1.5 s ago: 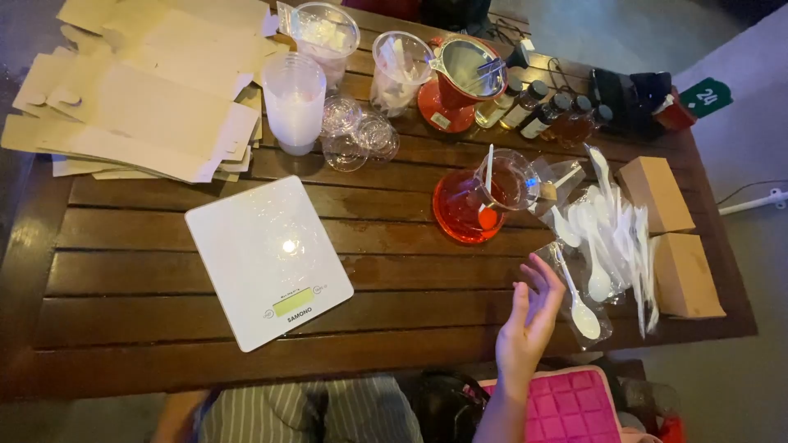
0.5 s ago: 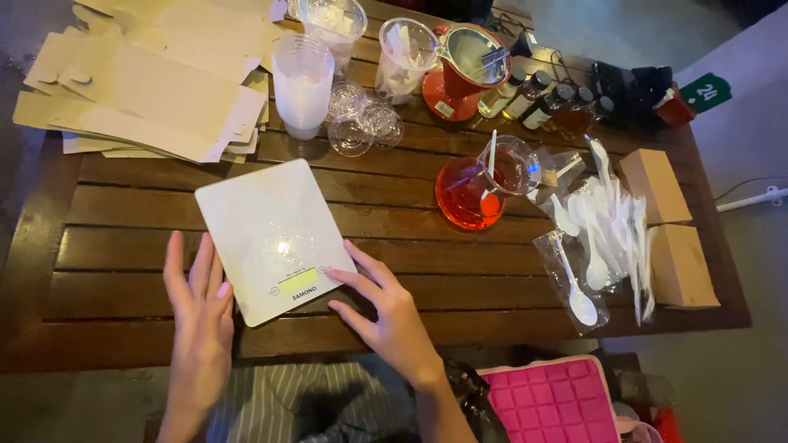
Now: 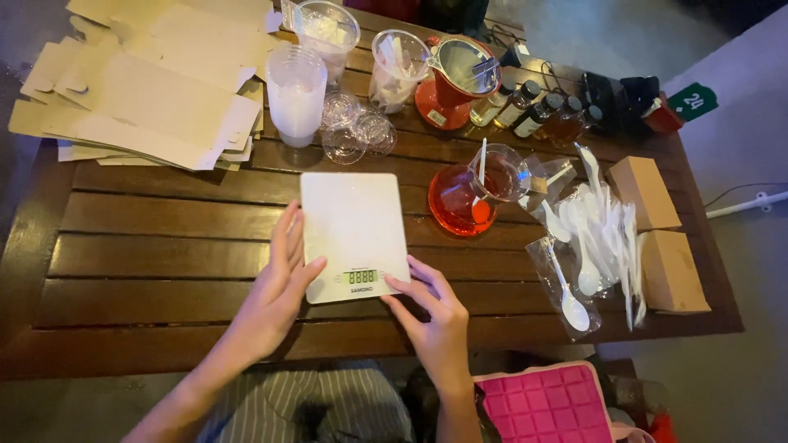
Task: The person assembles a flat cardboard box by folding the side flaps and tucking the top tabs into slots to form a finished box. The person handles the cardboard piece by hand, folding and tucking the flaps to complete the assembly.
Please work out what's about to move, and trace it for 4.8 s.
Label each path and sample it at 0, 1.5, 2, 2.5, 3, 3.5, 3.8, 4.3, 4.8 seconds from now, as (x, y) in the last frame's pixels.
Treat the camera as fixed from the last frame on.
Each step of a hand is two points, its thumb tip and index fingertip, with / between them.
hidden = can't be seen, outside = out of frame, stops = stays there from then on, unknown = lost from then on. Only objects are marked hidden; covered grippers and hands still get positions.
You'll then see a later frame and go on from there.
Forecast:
white digital kitchen scale: (353, 235) (376, 191) stops
flat cardboard box blank: (154, 74) (150, 73) (88, 68) (191, 314) (198, 319) (202, 320) (204, 326) (206, 323) (209, 318)
left hand: (320, 258)/(293, 199) (204, 158)/(195, 160) (17, 158)/(20, 180) (318, 408)/(310, 400) (154, 292)/(149, 267) (125, 252)/(114, 211) (114, 247)/(128, 241) (87, 242)/(114, 245) (240, 296)/(216, 247)
right hand: (385, 298)/(388, 277) (400, 254)/(402, 237) (400, 254)/(401, 235) (329, 256)/(330, 220) (275, 223)/(255, 184) (280, 222)/(253, 184) (272, 229)/(245, 225) (274, 247)/(248, 251) (271, 262)/(242, 253)

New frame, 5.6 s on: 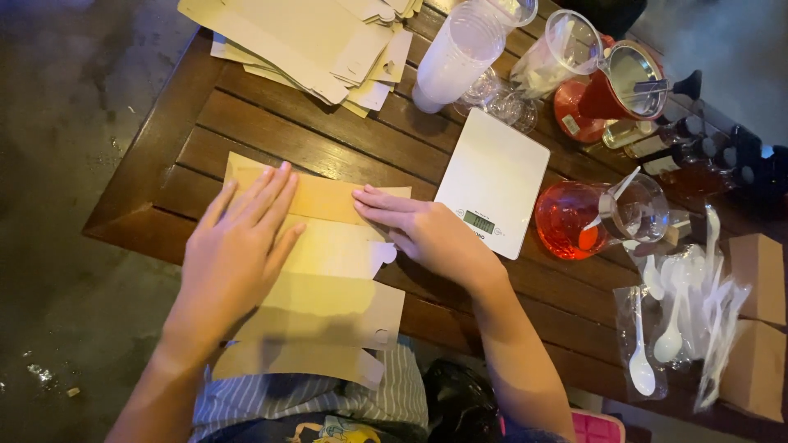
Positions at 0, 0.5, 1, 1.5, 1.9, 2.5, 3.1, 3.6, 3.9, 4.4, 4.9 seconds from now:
flat cardboard box blank: (314, 265) (306, 268) (306, 249) (312, 244) (317, 223) (310, 225) (303, 227) (292, 224) (287, 221) (278, 229) (282, 230)
left hand: (302, 225)/(296, 173) (291, 228)/(276, 170) (295, 205)/(285, 144) (348, 278)/(348, 216) (366, 269)/(384, 231) (375, 261)/(378, 227) (333, 251)/(314, 198) (277, 224)/(278, 184) (221, 178)/(212, 120) (342, 225)/(340, 175) (301, 185)/(291, 134)
right hand: (387, 232)/(354, 206) (410, 220)/(375, 202) (381, 214)/(377, 169) (404, 175)/(398, 158) (423, 166)/(422, 180) (381, 212)/(375, 167) (376, 219)/(355, 185) (377, 219)/(347, 199) (375, 232)/(348, 207) (374, 232)/(344, 203) (380, 236)/(344, 201)

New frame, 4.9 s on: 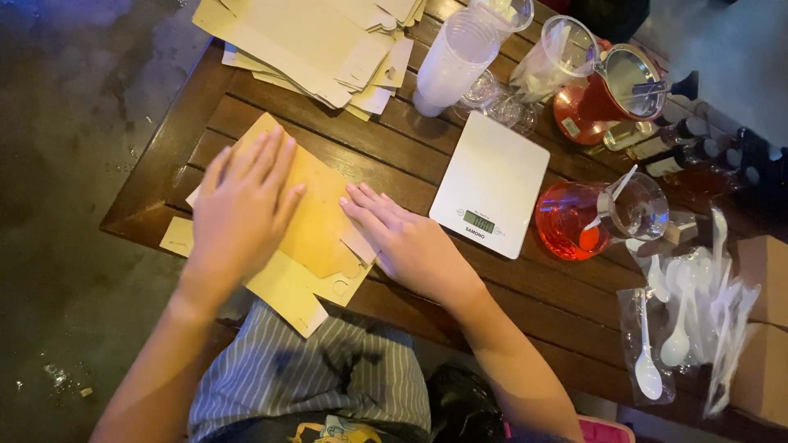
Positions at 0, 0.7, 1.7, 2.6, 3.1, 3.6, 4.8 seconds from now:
flat cardboard box blank: (286, 228) (308, 211) (299, 175) (307, 168) (308, 167) (303, 168) (299, 175)
left hand: (305, 186)/(295, 138) (204, 180)/(213, 141) (275, 278)/(274, 263) (314, 248)/(269, 194) (275, 259)/(232, 188) (245, 263)/(198, 193) (237, 236)/(241, 214)
right hand: (380, 236)/(346, 202) (410, 185)/(406, 146) (339, 300)/(331, 264) (331, 252)/(351, 233) (347, 265)/(350, 232) (371, 270)/(371, 238) (367, 262)/(348, 212)

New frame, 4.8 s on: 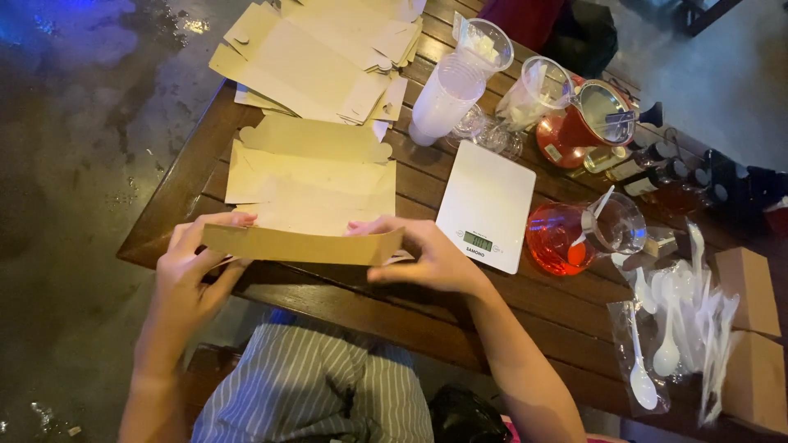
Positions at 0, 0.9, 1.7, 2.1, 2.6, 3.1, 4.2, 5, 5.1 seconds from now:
flat cardboard box blank: (308, 199) (312, 185) (314, 183) (316, 182) (309, 191) (329, 266) (326, 260) stops
left hand: (250, 257)/(254, 236) (287, 228)/(212, 160) (266, 229)/(201, 166) (256, 230)/(224, 192) (275, 269)/(270, 260) (365, 334)/(378, 336) (279, 220)/(260, 205) (279, 242)/(262, 206) (280, 242)/(262, 203)
right hand: (372, 278)/(353, 232) (345, 242)/(329, 201) (362, 292)/(341, 232) (391, 277)/(369, 244) (393, 234)/(393, 237) (437, 188)/(435, 181) (344, 300)/(314, 252) stops

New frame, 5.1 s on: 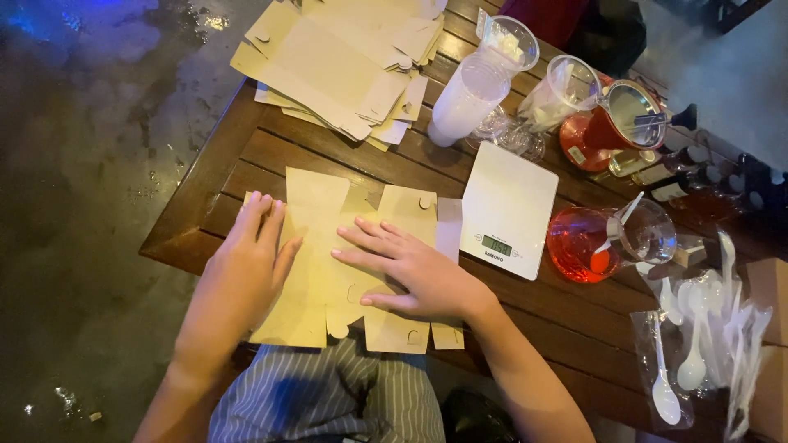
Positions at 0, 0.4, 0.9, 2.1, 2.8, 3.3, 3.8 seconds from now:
flat cardboard box blank: (345, 261) (340, 249) stops
left hand: (298, 242)/(280, 203) (268, 265)/(271, 215) (224, 291)/(231, 273) (262, 272)/(232, 221) (218, 282)/(234, 241) (258, 316)/(279, 293) (296, 277)/(280, 236)
right hand: (360, 301)/(332, 252) (353, 287)/(338, 230) (355, 276)/(341, 225) stops

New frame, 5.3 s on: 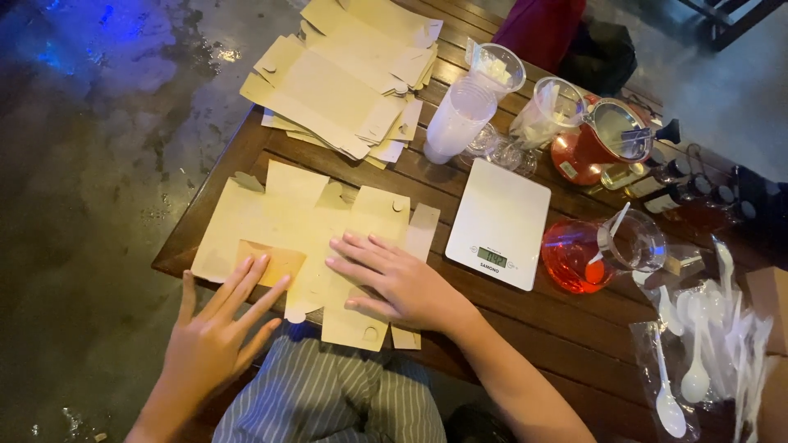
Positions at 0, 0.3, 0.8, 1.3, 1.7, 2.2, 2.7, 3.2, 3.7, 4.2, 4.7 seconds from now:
left hand: (280, 319)/(288, 278) (286, 324)/(296, 283) (295, 306)/(296, 293) (320, 316)/(325, 296) (314, 317)/(330, 295) (329, 326)/(331, 297) (332, 307)/(332, 299) (339, 301)/(330, 278) (338, 301)/(330, 279) (336, 300)/(332, 284) (336, 301)/(334, 285)
right hand: (347, 305)/(327, 259) (348, 306)/(327, 261) (349, 304)/(327, 260) (351, 305)/(329, 260) (351, 306)/(329, 260) (355, 301)/(335, 261) (363, 298)/(348, 267) (345, 313)/(364, 280) (348, 316)/(362, 277) (373, 325)/(379, 278) (393, 385)/(392, 318)

